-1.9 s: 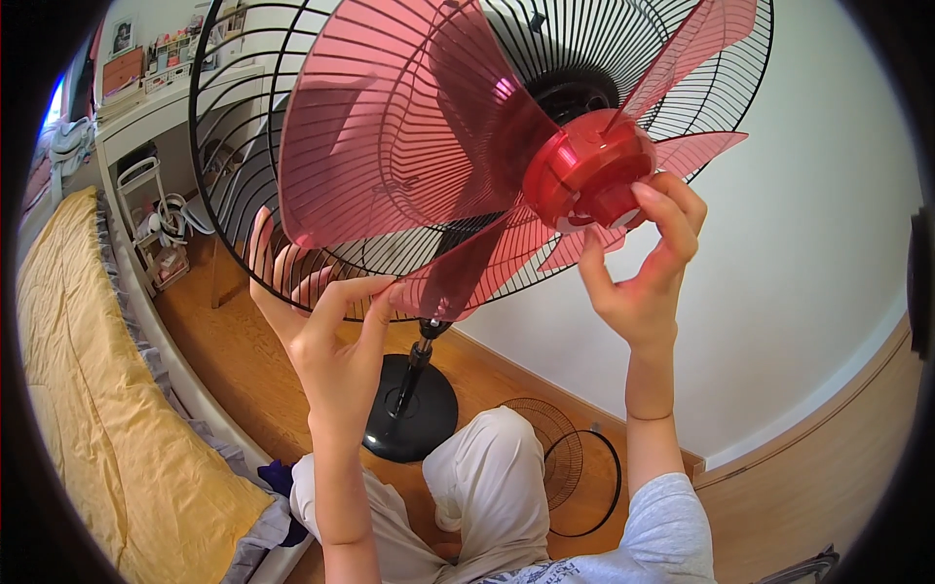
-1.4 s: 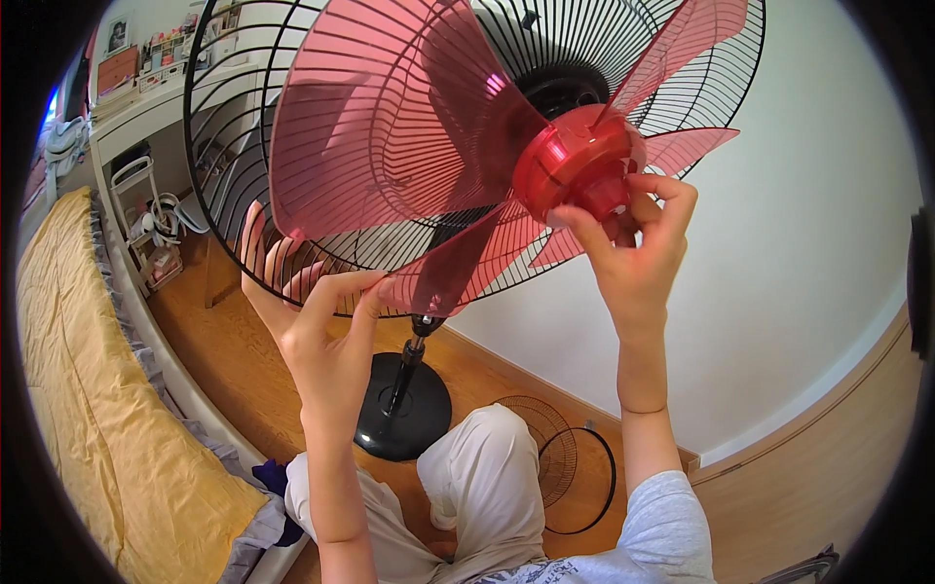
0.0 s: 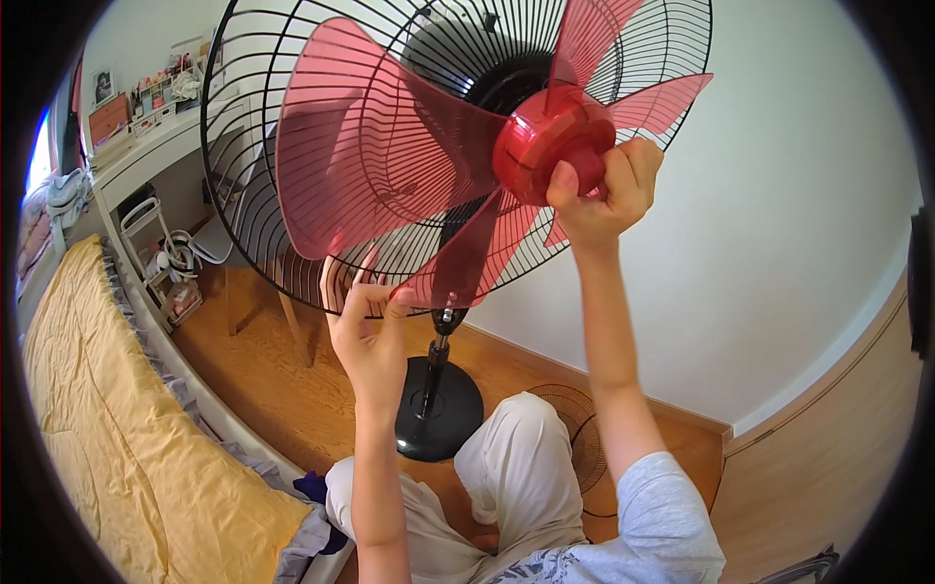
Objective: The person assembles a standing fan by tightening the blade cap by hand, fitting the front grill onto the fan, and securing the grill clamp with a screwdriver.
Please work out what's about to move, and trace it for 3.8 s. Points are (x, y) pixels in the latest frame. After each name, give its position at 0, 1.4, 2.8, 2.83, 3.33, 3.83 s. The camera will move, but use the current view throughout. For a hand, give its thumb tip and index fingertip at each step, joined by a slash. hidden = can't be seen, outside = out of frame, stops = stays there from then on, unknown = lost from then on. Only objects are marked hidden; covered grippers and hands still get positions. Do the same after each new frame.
red fan blade cap: (580, 166) (410, 88) stops
left hand: (407, 288)/(392, 302) (398, 283)/(385, 297) (388, 448)/(377, 431) (388, 458)/(382, 444) (354, 512)/(352, 500) (378, 506)/(376, 496)
right hand: (554, 154)/(599, 174) (598, 205)/(665, 167) (569, 372)/(577, 344) (574, 387)/(582, 357) (556, 512)/(551, 522) (549, 486)/(544, 485)

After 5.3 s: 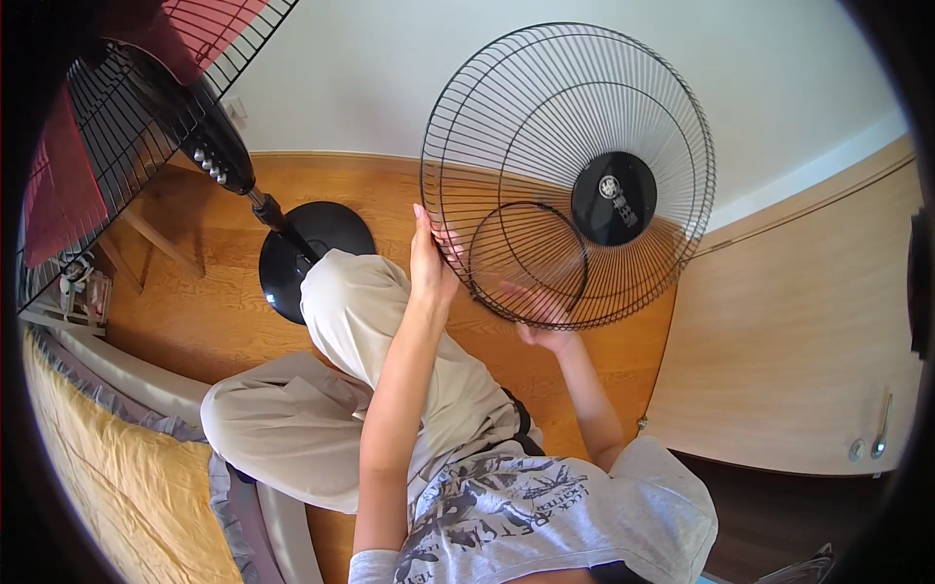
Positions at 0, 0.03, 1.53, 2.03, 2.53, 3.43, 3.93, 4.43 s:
black wire front fan grill: (577, 181) (569, 179) (407, 193) (457, 173) (367, 269) (346, 335) (376, 331) (373, 316)
black grill clamp ring: (527, 263) (527, 263) (636, 142) (458, 199) (378, 249) (383, 379) (390, 358) (397, 317)
left hand: (415, 205)/(433, 233) (410, 207)/(429, 234) (327, 248)/(366, 258) (329, 247)/(362, 257) (282, 382)/(305, 385) (315, 454)/(335, 433) (278, 406)/(290, 387) (254, 347)/(275, 361)
right hand: (534, 292)/(501, 291) (529, 290)/(501, 289) (613, 274)/(609, 263) (520, 304)/(505, 305) (484, 376)/(472, 378) (520, 291)/(515, 290) (490, 274)/(481, 282) (513, 207)/(496, 218)

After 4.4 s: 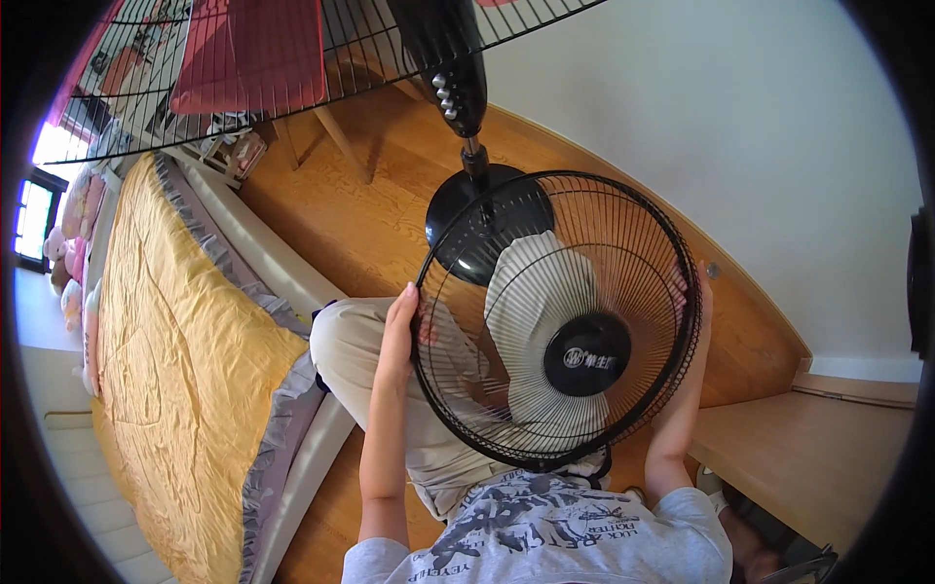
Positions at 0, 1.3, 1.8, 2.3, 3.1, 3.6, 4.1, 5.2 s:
black wire front fan grill: (561, 324) (459, 501) (450, 497) (467, 500) (477, 446) (462, 412) (472, 332) (482, 316)
black grill clamp ring: (555, 318) (456, 483) (445, 477) (466, 484) (477, 436) (458, 403) (466, 314) (481, 328)
left hand: (411, 284)/(425, 306) (275, 489)/(281, 437) (300, 455)/(293, 407) (301, 477)/(293, 444) (240, 451)/(249, 405) (220, 433)/(234, 407) (274, 385)/(310, 390) (425, 438)/(432, 418)
right hand: (702, 272)/(682, 273) (758, 419)/(733, 368) (751, 421)/(726, 342) (744, 423)/(727, 354) (717, 345)/(683, 340) (686, 324)/(652, 343) (685, 289)/(666, 304) (640, 267)/(624, 276)

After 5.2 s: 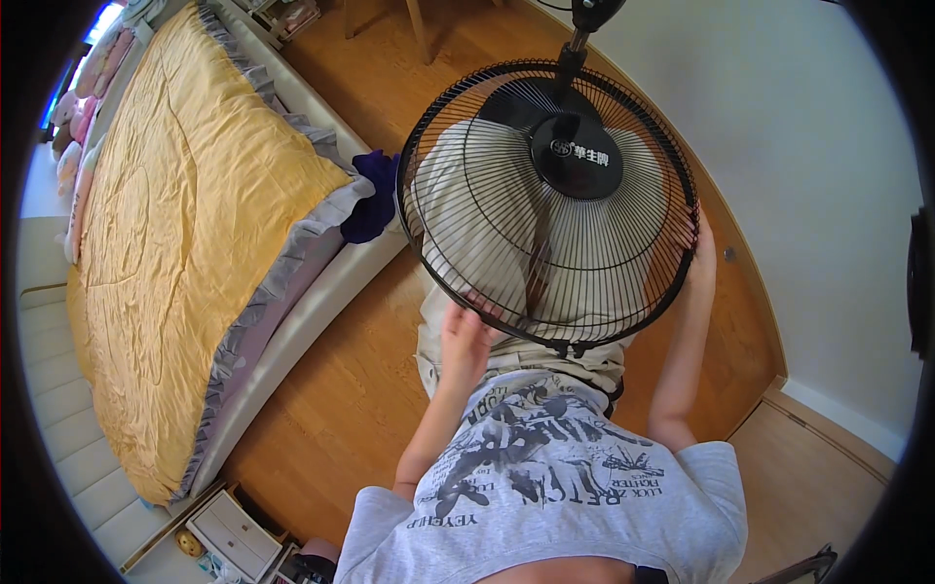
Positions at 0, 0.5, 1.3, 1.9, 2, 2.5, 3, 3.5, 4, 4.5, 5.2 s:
black wire front fan grill: (552, 194) (548, 189) (546, 194) (545, 189) (543, 189) (545, 192) (539, 184) (538, 181) (551, 187) (561, 194) (558, 181)
black grill clamp ring: (548, 206) (542, 199) (542, 201) (541, 197) (539, 197) (543, 200) (537, 191) (535, 189) (546, 193) (557, 206) (551, 190)
left hand: (463, 306)/(472, 288) (500, 320)/(499, 309) (489, 333)/(477, 298) (499, 339)/(489, 306) (497, 339)/(488, 309) (475, 338)/(468, 300) (481, 333)/(471, 286) (494, 325)/(478, 285) (503, 330)/(492, 290) (508, 346)/(503, 301) (487, 298)/(480, 265)
right hand: (701, 206)/(681, 211) (628, 317)/(620, 296) (611, 336)/(611, 312) (648, 309)/(638, 294) (649, 303)/(635, 296) (634, 322)/(631, 310) (606, 320)/(595, 299) (587, 328)/(583, 313) (600, 336)/(598, 317) (652, 321)/(644, 317) (645, 317)/(643, 288)

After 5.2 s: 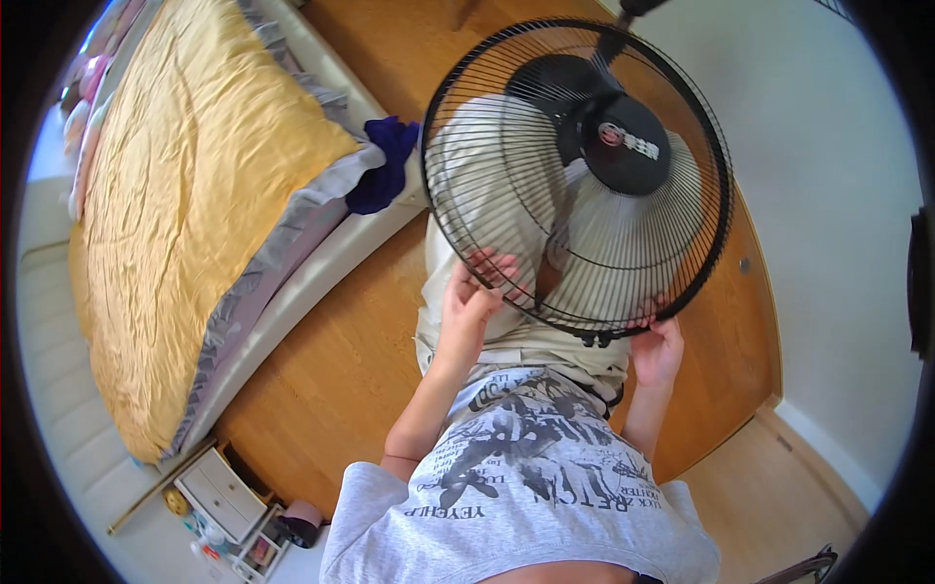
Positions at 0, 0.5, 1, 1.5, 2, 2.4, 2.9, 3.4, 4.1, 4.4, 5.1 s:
black wire front fan grill: (584, 171) (577, 173) (570, 195) (563, 194) (573, 165) (581, 169) (580, 173) (579, 185) (579, 191) (581, 192) (590, 192)
black grill clamp ring: (576, 180) (568, 182) (560, 208) (553, 205) (562, 178) (570, 181) (569, 181) (568, 193) (567, 204) (570, 204) (581, 202)
left hand: (495, 288)/(491, 251) (436, 207)/(447, 222) (422, 225)/(438, 213) (432, 271)/(456, 226) (542, 307)/(543, 289) (540, 318)/(548, 296) (536, 330)/(546, 308) (540, 346)/(566, 315) (564, 352)/(579, 320) (571, 364)/(588, 337) (555, 360)/(589, 332)
right hand: (655, 325)/(657, 294) (653, 334)/(640, 301) (676, 354)/(661, 346) (706, 350)/(697, 325) (650, 324)/(632, 306) (642, 331)/(627, 306) (624, 332)/(616, 310) (622, 347)/(625, 319) (627, 349)/(611, 331) (632, 354)/(617, 338) (621, 354)/(630, 323)

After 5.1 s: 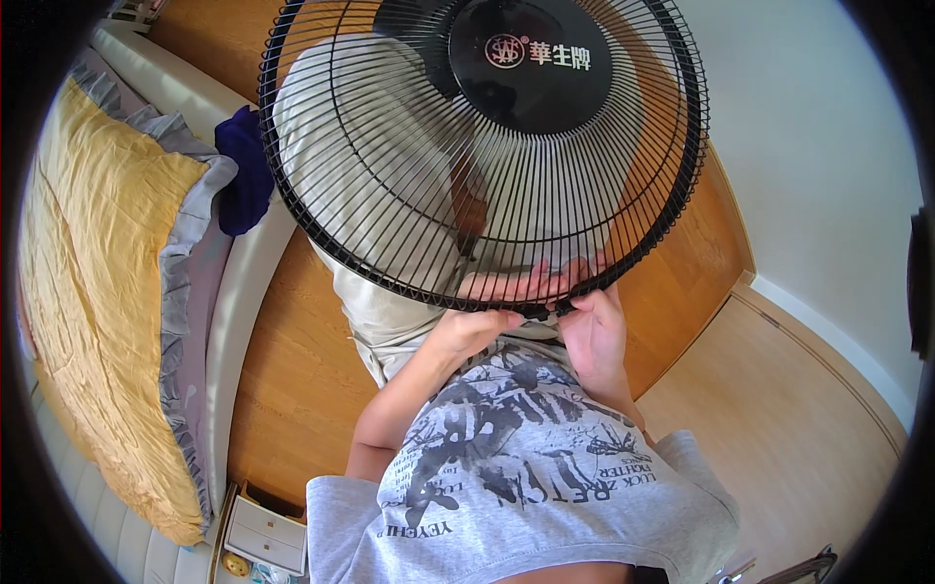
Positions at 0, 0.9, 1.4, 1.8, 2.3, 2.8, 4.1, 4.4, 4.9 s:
black wire front fan grill: (491, 114) (475, 94) (483, 113) (480, 109) (506, 72) (500, 39) (546, 52) (544, 49) (533, 45)
black grill clamp ring: (482, 128) (477, 111) (471, 126) (476, 133) (501, 119) (508, 7) (540, 54) (538, 51) (533, 48)
left hand: (502, 326)/(534, 281) (510, 315)/(521, 267) (512, 325)/(500, 308) (550, 306)/(562, 219) (655, 319)/(686, 224) (543, 7)/outside (594, 9)/outside (600, 11)/outside (611, 9)/outside
right hand: (579, 299)/(581, 259) (604, 279)/(584, 250) (591, 296)/(598, 243) (589, 290)/(640, 247) (705, 157)/(753, 135) (604, 29)/outside (628, 22)/(614, 4) (632, 36)/(628, 15) (642, 33)/(638, 2)

